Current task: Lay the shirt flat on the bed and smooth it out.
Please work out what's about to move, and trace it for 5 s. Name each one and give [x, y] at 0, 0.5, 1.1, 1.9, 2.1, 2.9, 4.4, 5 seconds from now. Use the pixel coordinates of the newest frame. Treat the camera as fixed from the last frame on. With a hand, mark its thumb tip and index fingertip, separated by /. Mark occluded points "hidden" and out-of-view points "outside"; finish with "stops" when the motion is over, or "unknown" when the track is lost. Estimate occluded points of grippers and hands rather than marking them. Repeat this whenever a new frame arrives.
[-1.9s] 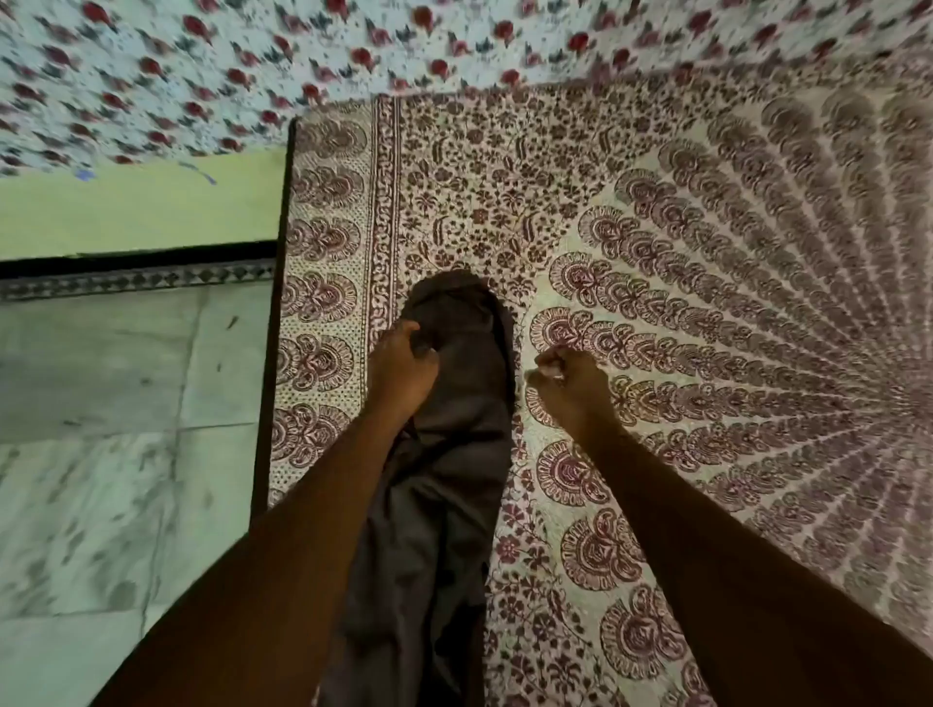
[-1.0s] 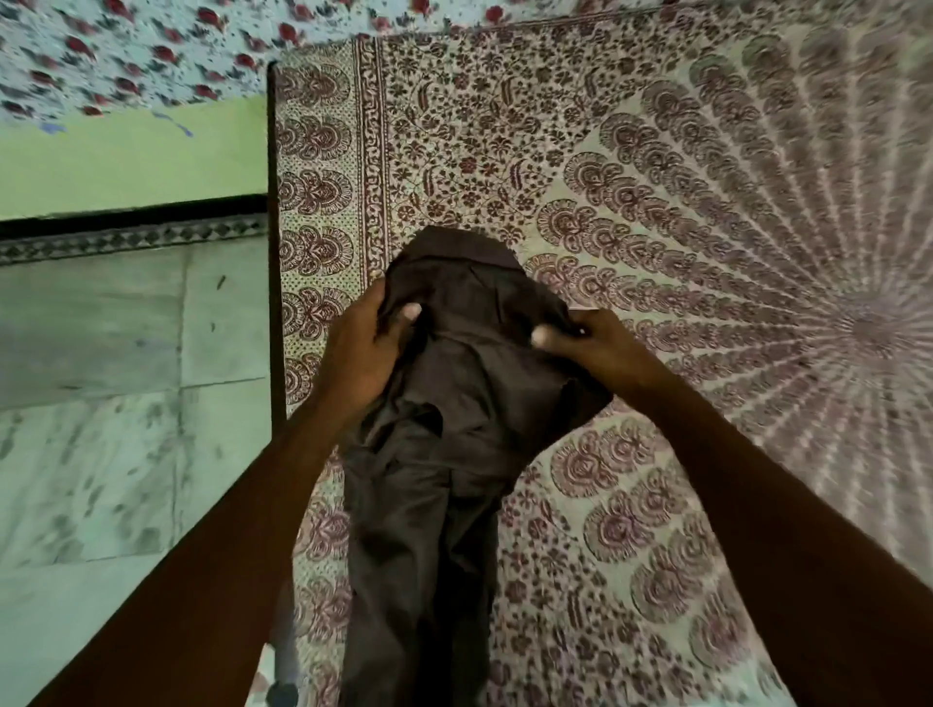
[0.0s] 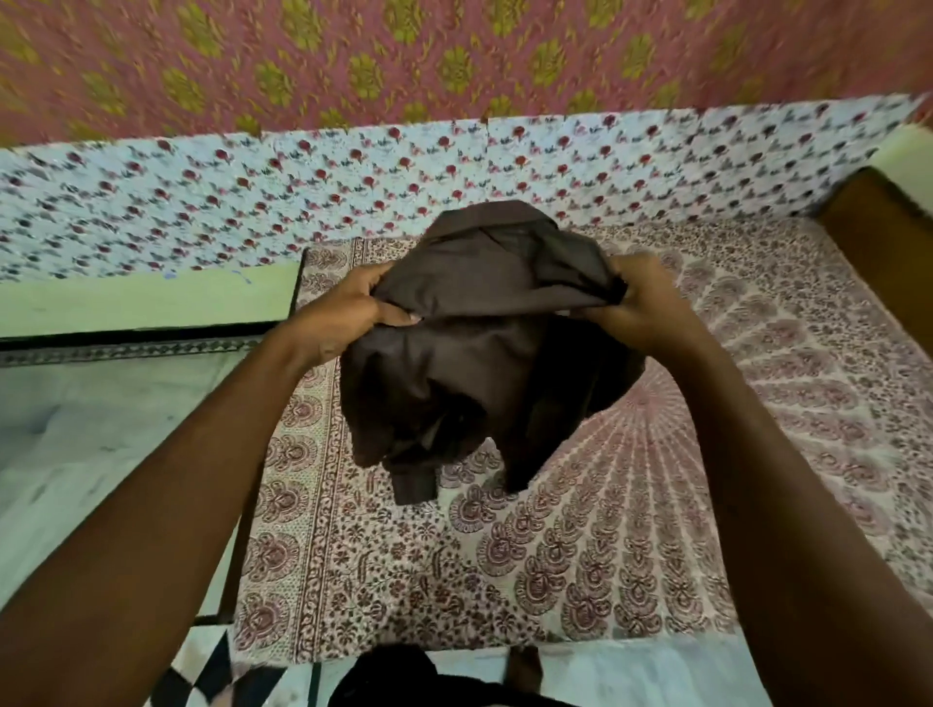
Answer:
dark brown long-sleeved shirt: [484, 350] [544, 380] [533, 447] [567, 440] [567, 438] [538, 380] [546, 381] [548, 384]
left hand: [417, 327]/[430, 287] [464, 323]/[423, 250] [427, 388]/[428, 369] [476, 355]/[467, 353] [485, 358]/[481, 358] [485, 308]/[484, 310] [552, 399]/[540, 385] [621, 466]/[615, 462]
right hand: [560, 306]/[584, 308] [658, 281]/[671, 305] [708, 377]/[715, 362] [676, 374]/[667, 363] [639, 362]/[645, 358] [603, 306]/[605, 311] [656, 379]/[661, 375] [670, 401]/[674, 401]

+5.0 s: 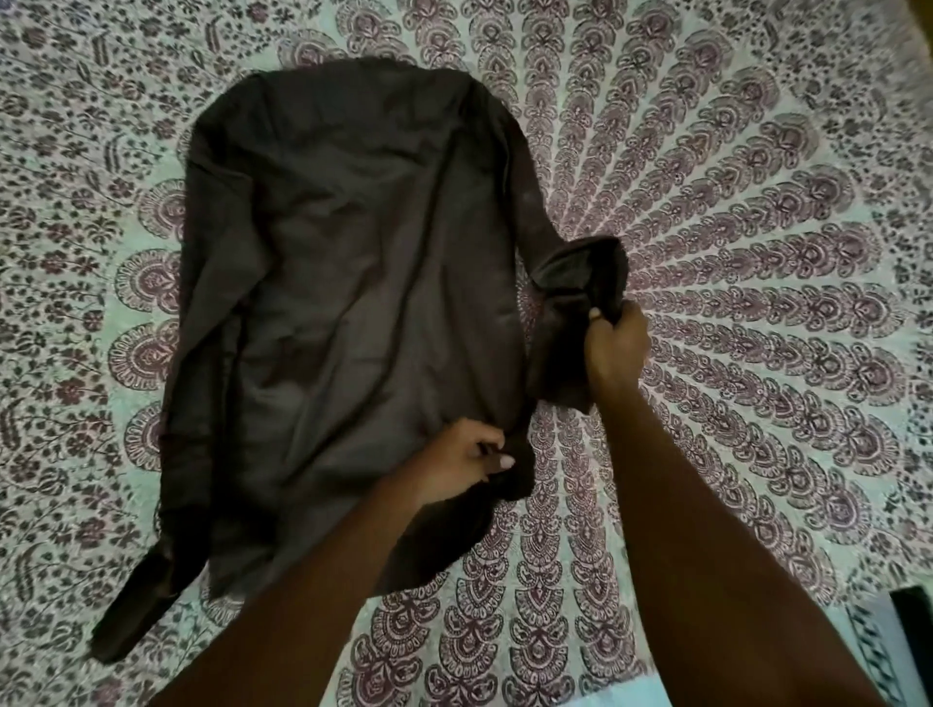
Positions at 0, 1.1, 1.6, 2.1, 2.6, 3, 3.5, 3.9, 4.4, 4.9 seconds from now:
dark brown long-sleeved shirt: [364, 313] [415, 263] [431, 186] [483, 126] [508, 131] [538, 121] [498, 159] [459, 251] [466, 261] [427, 185]
left hand: [504, 466]/[489, 470] [516, 215]/[543, 176] [563, 113]/[582, 102] [598, 81]/[604, 76] [637, 120]/[633, 86] [632, 129]/[641, 98] [632, 101]/[646, 87] [486, 110]/[480, 91] [486, 81]/[478, 69] [565, 150]/[556, 122]
right hand: [594, 319]/[600, 316] [569, 281]/[581, 281] [669, 241]/[670, 234] [765, 133]/[767, 116] [753, 122]/[774, 103] [798, 114]/[825, 109] [700, 131]/[704, 109] [604, 127]/[613, 105] [605, 128]/[616, 106] [668, 131]/[688, 107]

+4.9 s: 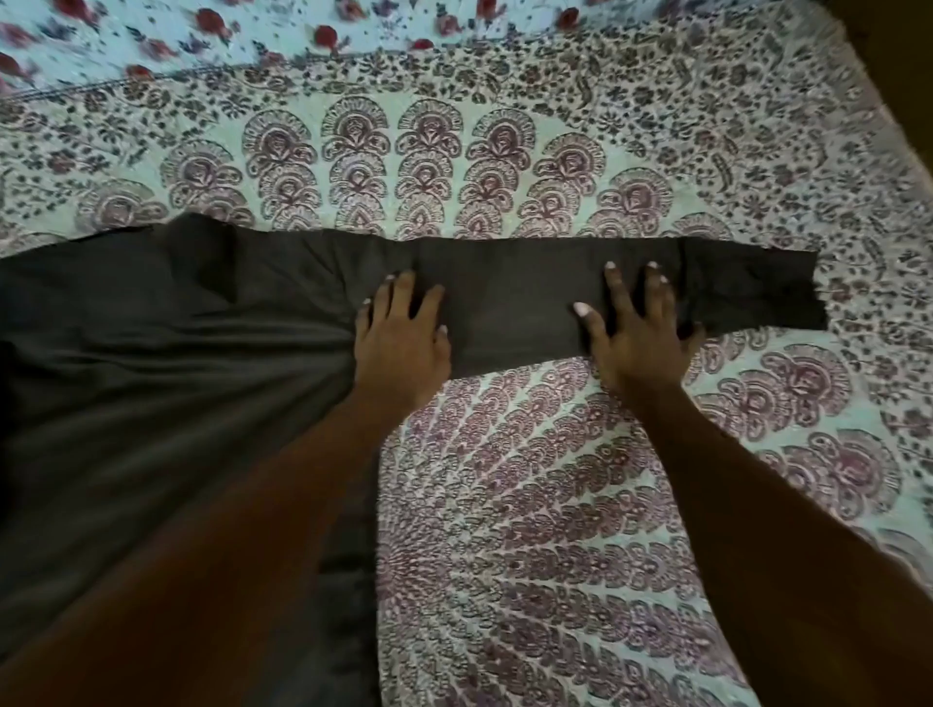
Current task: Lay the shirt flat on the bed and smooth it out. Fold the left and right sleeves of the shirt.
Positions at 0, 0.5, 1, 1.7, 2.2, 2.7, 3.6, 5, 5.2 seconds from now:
dark brown long-sleeved shirt: [160, 445] [302, 418] [202, 531] [83, 700] outside outside outside outside outside
left hand: [442, 332]/[434, 292] [532, 349]/[517, 289] [490, 439]/[466, 395] outside/[290, 677] outside outside outside outside outside
right hand: [584, 307]/[614, 271] [767, 318]/[796, 302] [584, 424]/[600, 383] outside outside outside outside outside outside/[8, 494]

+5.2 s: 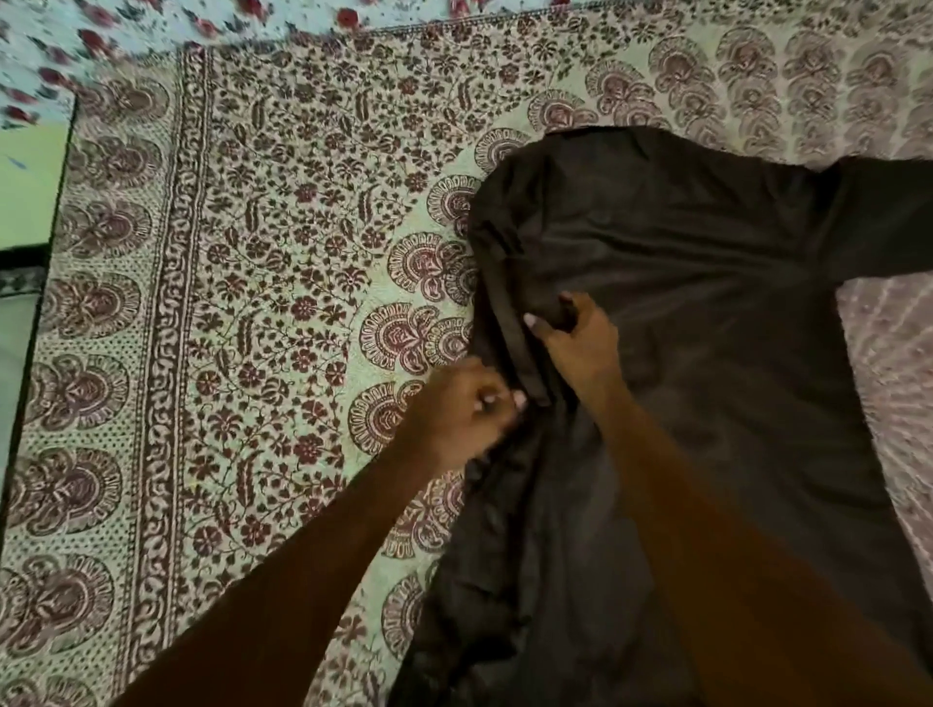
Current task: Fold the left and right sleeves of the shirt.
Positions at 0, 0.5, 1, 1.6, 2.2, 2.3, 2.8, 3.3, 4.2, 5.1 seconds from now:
dark brown long-sleeved shirt: [678, 408] [667, 362] [675, 315] [639, 324] [619, 347] [619, 355] [601, 364] [546, 334] [461, 314] [456, 287]
left hand: [518, 398]/[504, 399] [401, 234]/[395, 229] [402, 191]/[362, 200] [313, 190]/[294, 212] [312, 304]/[303, 302] [292, 289]/[287, 286] [223, 353]/[221, 348] [86, 258]/[92, 283] [75, 278]/[42, 281] [61, 318]/[20, 324]
right hand: [526, 313]/[548, 309] [550, 273]/[525, 307] [489, 261]/[522, 228] [477, 258]/[517, 214] [444, 271]/[500, 234] [442, 275]/[488, 233] [411, 277]/[423, 252] [339, 301]/[374, 267] [316, 303]/[323, 258] [258, 249]/[265, 229]

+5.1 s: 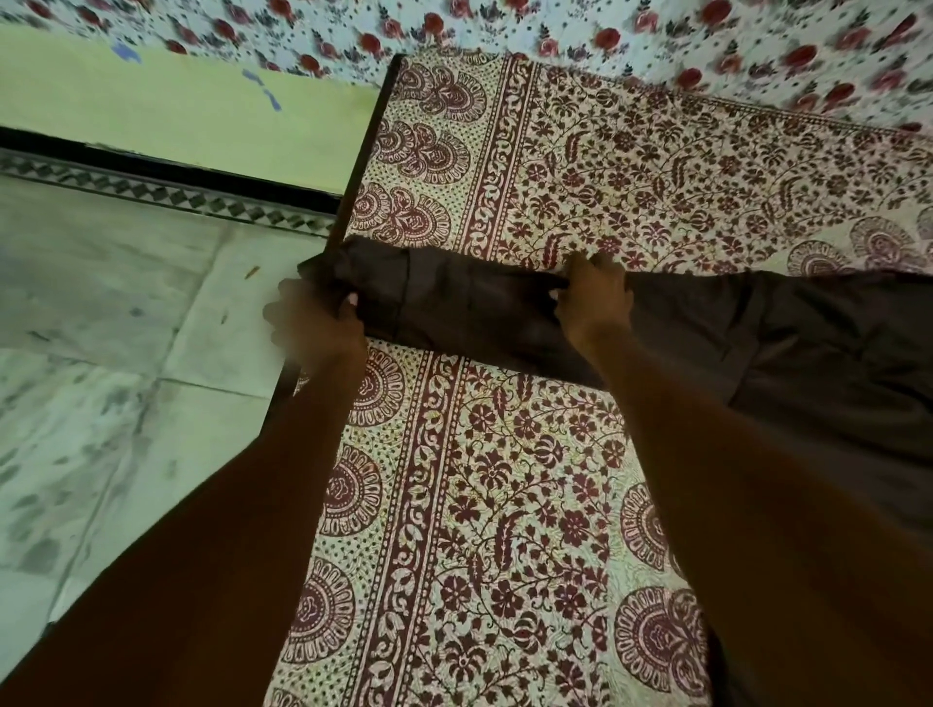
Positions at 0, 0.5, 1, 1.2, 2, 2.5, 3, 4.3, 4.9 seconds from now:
dark brown long-sleeved shirt: [860, 445] [865, 475] [930, 483] [908, 488] outside outside outside outside outside
left hand: [350, 300]/[310, 293] [431, 301]/[409, 249] [424, 297]/[377, 249] [543, 354]/[541, 302] [697, 449]/[711, 391] [741, 595]/[739, 544] outside outside outside/[678, 699]
right hand: [560, 293]/[568, 273] [539, 331]/[557, 291] [586, 339]/[614, 295] [588, 347]/[594, 301] [737, 486]/[769, 433] [795, 695]/[836, 629] outside outside outside

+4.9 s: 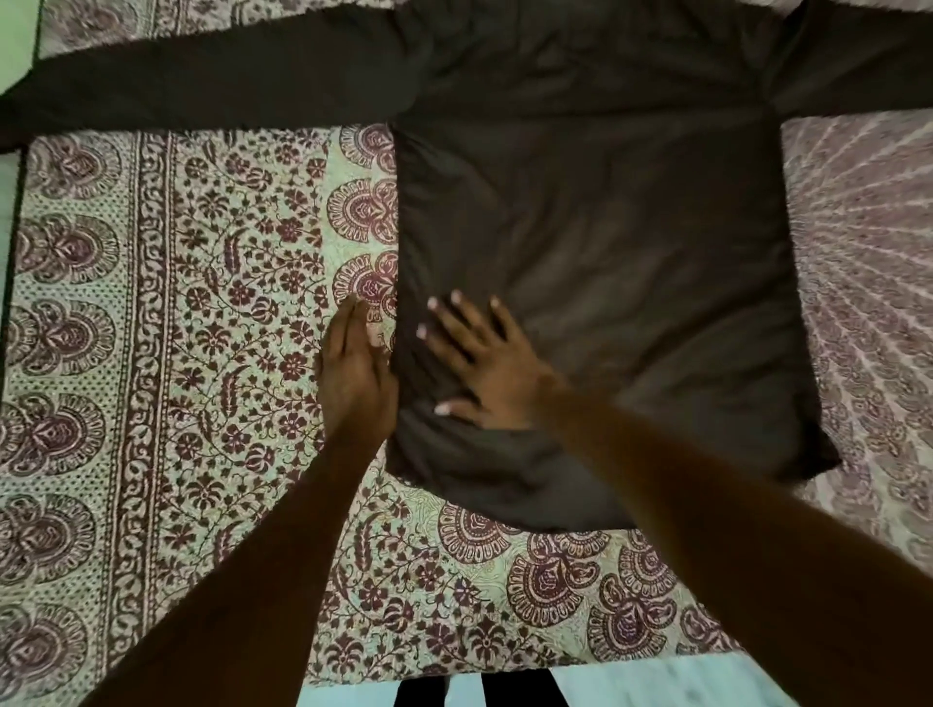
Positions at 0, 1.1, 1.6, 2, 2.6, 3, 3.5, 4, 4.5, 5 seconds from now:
dark brown long-sleeved shirt: [590, 241] [609, 246] [622, 242] [622, 236] [627, 238] [626, 251] [618, 253] [583, 243] stops
left hand: [372, 341]/[361, 305] [565, 463]/[563, 369] [562, 495]/[583, 370] [569, 488]/[619, 374] [564, 520]/[583, 385] [493, 457]/[492, 391] [427, 442]/[427, 386] [375, 410]/[374, 354] [392, 401]/[395, 345] [330, 350]/[343, 310]
right hand: [439, 398]/[433, 324] [647, 450]/[699, 422] [765, 443]/[822, 450] [784, 439]/[852, 446] [685, 441]/[769, 409] [555, 539]/[573, 465] [487, 491]/[498, 428] [448, 455]/[442, 395] [430, 433]/[461, 367] [396, 371]/[405, 338]

